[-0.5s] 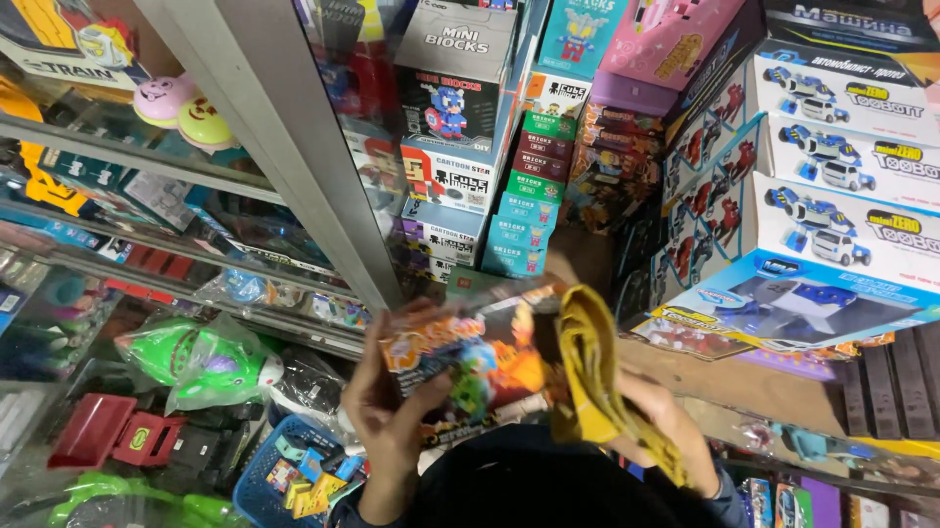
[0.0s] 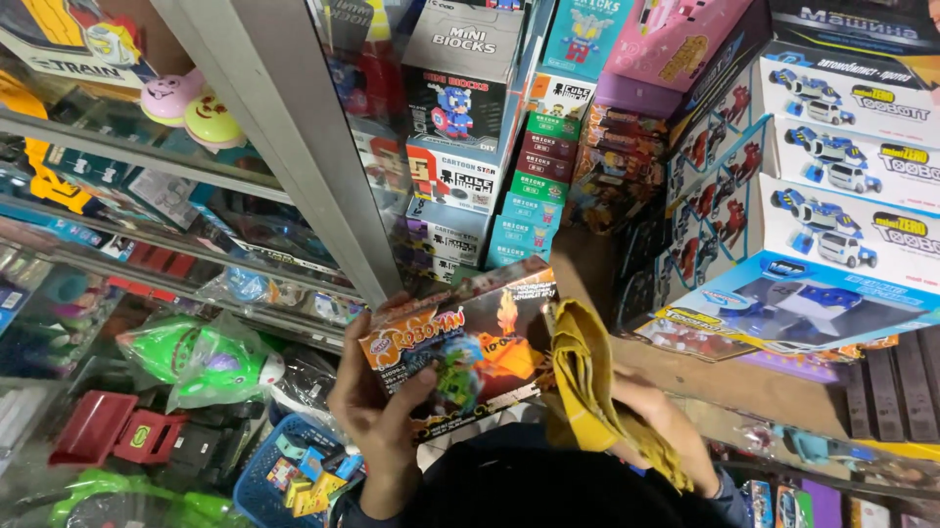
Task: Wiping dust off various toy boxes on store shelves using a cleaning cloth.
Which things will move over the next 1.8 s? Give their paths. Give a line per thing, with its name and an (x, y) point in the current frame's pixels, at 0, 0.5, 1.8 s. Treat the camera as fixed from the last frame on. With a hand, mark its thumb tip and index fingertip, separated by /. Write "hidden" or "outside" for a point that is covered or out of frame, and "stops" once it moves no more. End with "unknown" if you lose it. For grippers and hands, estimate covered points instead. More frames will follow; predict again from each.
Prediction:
orange and black toy box: (463, 352) (484, 366) (485, 367)
yellow cleaning cloth: (590, 389) (622, 372) (639, 372)
left hand: (434, 373)/(376, 305) (470, 390)/(432, 322) (452, 384)/(395, 353)
right hand: (596, 415)/(581, 382) (628, 410)/(623, 365) (609, 438)/(604, 420)

